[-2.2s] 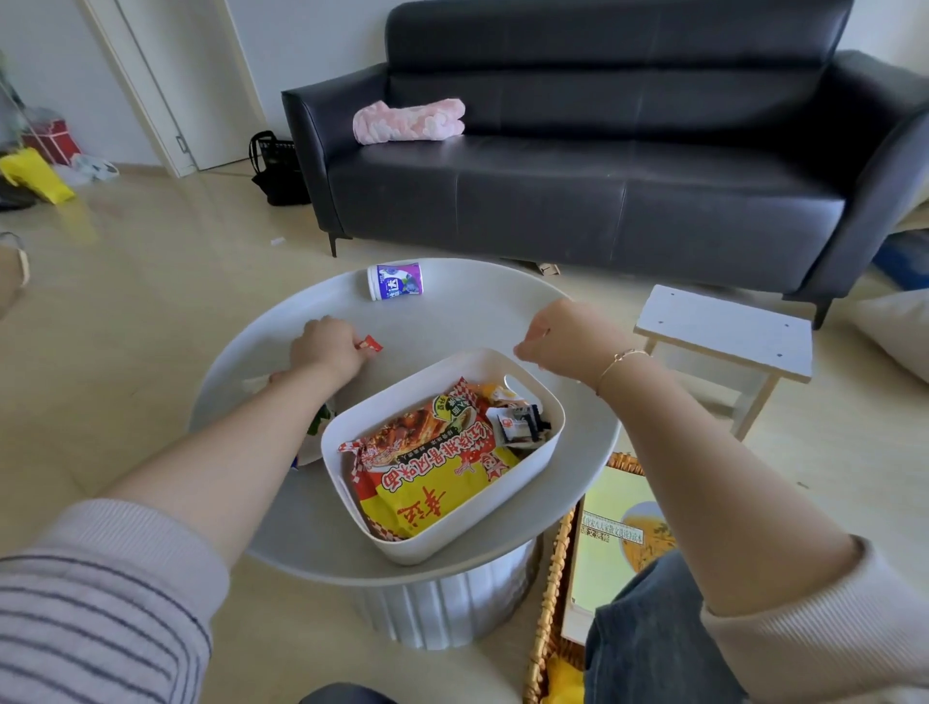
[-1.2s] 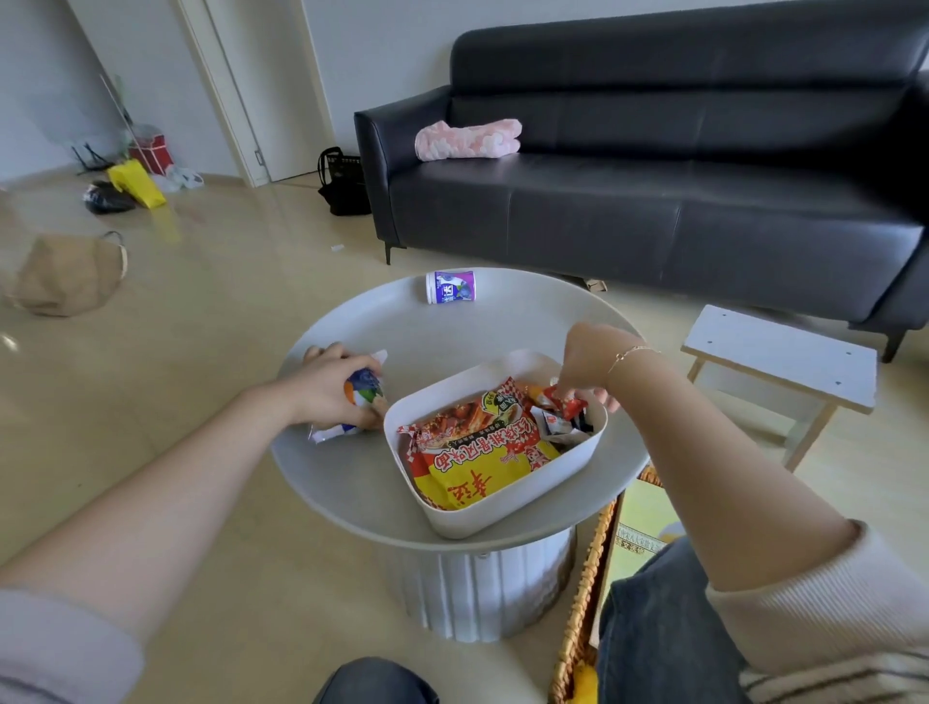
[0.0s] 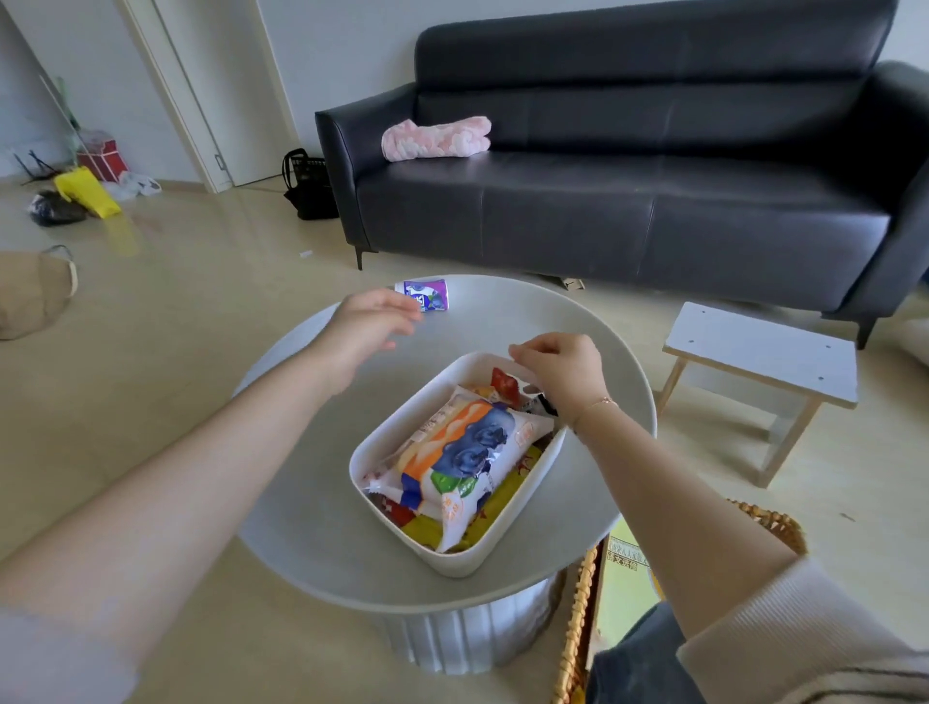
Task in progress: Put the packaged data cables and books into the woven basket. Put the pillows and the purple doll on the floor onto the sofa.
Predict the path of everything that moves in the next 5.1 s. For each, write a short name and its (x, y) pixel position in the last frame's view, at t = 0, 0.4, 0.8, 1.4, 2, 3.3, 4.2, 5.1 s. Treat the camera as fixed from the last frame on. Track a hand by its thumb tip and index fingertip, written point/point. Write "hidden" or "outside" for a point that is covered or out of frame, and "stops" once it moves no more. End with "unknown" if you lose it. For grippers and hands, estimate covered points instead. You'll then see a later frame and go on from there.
purple gum bottle: (424, 296) (424, 296) (444, 293) (474, 379) (479, 374) (479, 374) (479, 374) hidden
white plastic snack bin: (459, 467) (430, 461) (430, 461) (430, 461) (430, 461) (430, 461) (430, 461) hidden
left hand: (412, 325)/(421, 311) (415, 315)/(411, 270) (441, 321)/(439, 278) (453, 389)/(487, 352) (482, 402)/(482, 357) (734, 234)/(745, 238) unknown
right hand: (515, 346)/(513, 359) (527, 333)/(513, 340) (528, 334)/(510, 339) (540, 363)/(520, 371) (550, 389)/(531, 393) outside/(878, 325) unknown

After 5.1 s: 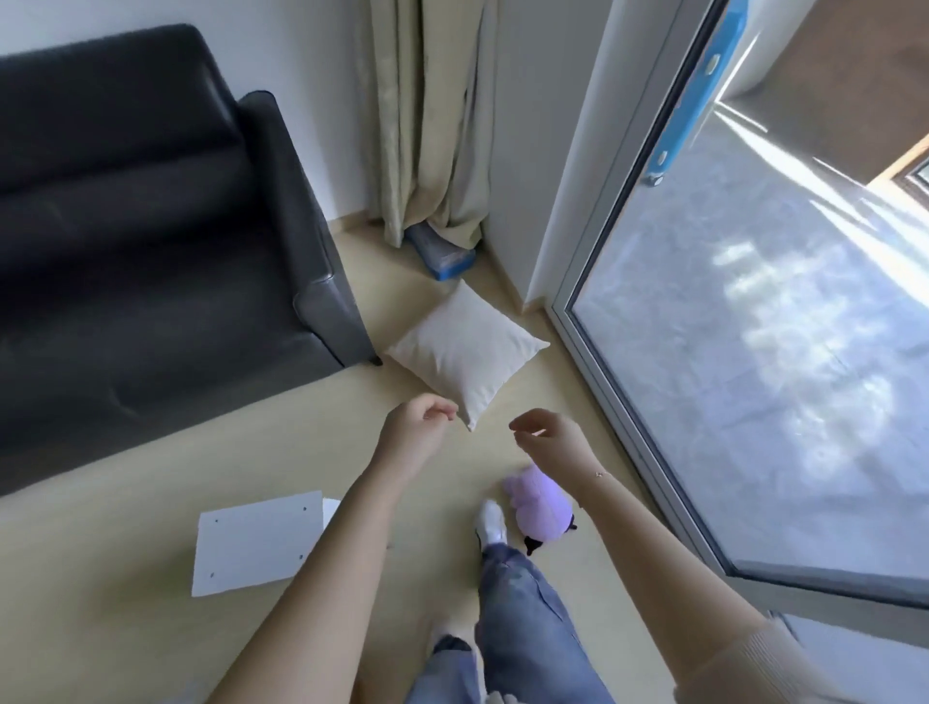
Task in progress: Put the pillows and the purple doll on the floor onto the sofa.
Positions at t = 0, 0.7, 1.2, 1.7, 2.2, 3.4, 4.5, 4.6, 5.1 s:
beige square pillow: (467, 351) (467, 351) (462, 345) (477, 309) (412, 151) (253, 272) (249, 271) (240, 260) (195, 236)
left hand: (437, 415)/(460, 408) (442, 333)/(451, 328) (432, 361)/(436, 356) (424, 265)/(425, 298) (335, 88)/(328, 125) (66, 148)/(84, 161) (68, 135)/(43, 147) (35, 127)/(19, 111) (155, 127)/(169, 118)
right hand: (520, 434)/(506, 426) (479, 347)/(499, 363) (469, 349)/(474, 358) (469, 263)/(468, 258) (397, 61)/(393, 63) (131, 147)/(132, 161) (160, 111)/(161, 113) (161, 97)/(150, 95) (229, 131)/(221, 126)

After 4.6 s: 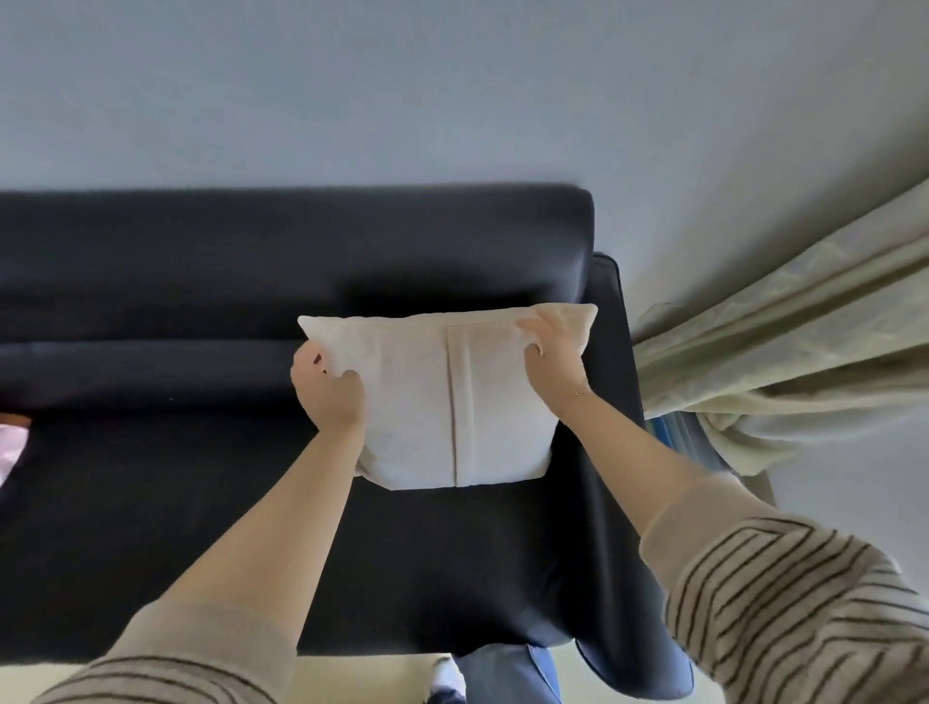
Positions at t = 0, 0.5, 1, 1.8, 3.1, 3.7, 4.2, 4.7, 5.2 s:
beige square pillow: (450, 396) (426, 358) stops
purple plush doll: outside outside outside outside outside (581, 554) (525, 514) (530, 521) (538, 562)
left hand: (351, 370)/(337, 344) (609, 574)/(632, 551) outside outside outside (531, 597)/(527, 579) (501, 559)/(501, 546) (483, 611)/(488, 593) outside
right hand: (536, 348)/(513, 328) (745, 622)/(714, 579) outside outside outside (655, 605)/(688, 556) (544, 528)/(555, 482) (547, 564)/(561, 513) outside

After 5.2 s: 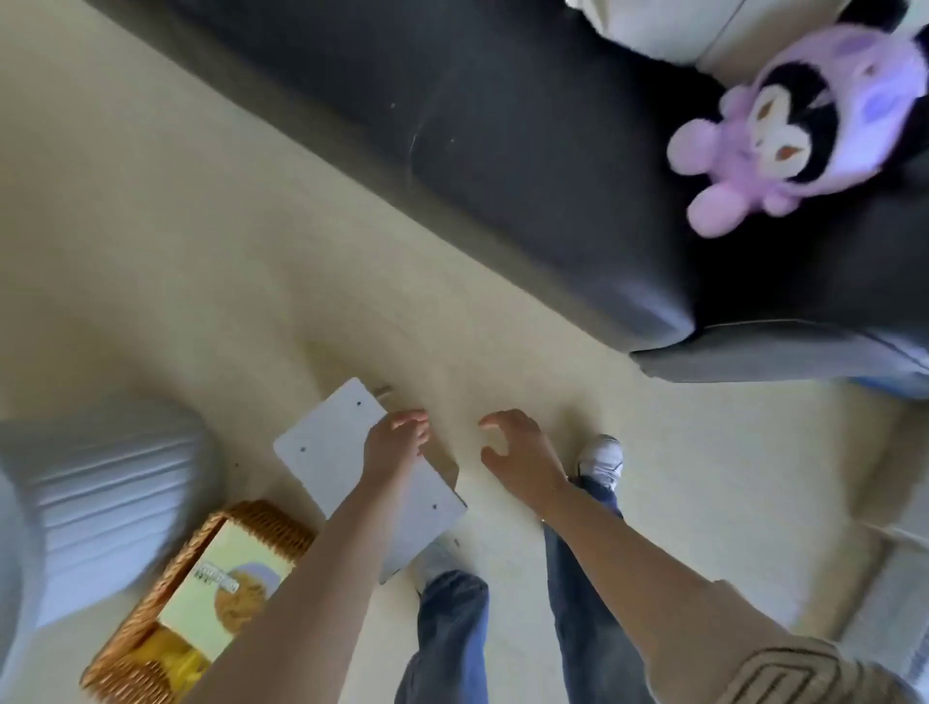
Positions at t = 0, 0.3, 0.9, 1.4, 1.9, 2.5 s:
small white wooden stool: (363, 472) (371, 459) (492, 465) (676, 474) (778, 417) (842, 395)
left hand: (412, 427)/(425, 419) (330, 504)/(299, 501) (497, 513)/(489, 513) (738, 503)/(731, 507) (877, 463)/(869, 463) outside
right hand: (487, 447)/(479, 422) (404, 490)/(426, 456) (569, 506)/(573, 500) (815, 532)/(810, 526) outside outside

